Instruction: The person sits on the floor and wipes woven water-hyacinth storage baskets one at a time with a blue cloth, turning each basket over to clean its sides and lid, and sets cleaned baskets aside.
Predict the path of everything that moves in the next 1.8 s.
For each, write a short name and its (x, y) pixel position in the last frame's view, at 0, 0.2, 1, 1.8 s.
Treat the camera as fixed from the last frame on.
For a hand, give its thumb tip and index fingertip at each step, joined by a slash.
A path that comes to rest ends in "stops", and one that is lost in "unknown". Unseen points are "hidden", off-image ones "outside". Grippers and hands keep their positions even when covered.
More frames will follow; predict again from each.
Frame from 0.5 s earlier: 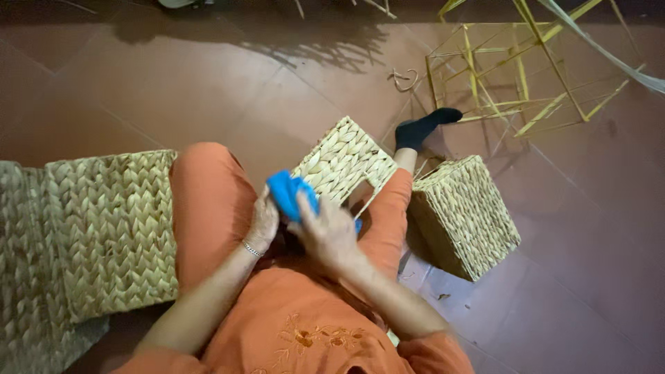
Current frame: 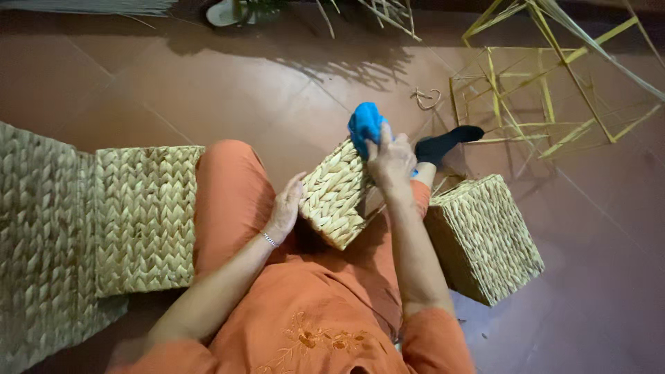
blue cloth: (366, 128) (337, 165) (343, 178) (369, 174)
small woven basket with handle slot: (345, 192) (350, 182) (359, 194) (354, 209)
left hand: (297, 181)/(304, 171) (294, 178)/(302, 170) (303, 172)/(315, 168) (301, 190)/(311, 186)
right hand: (363, 143)/(377, 120) (334, 187)/(343, 159) (357, 198)/(346, 176) (368, 196)/(378, 174)

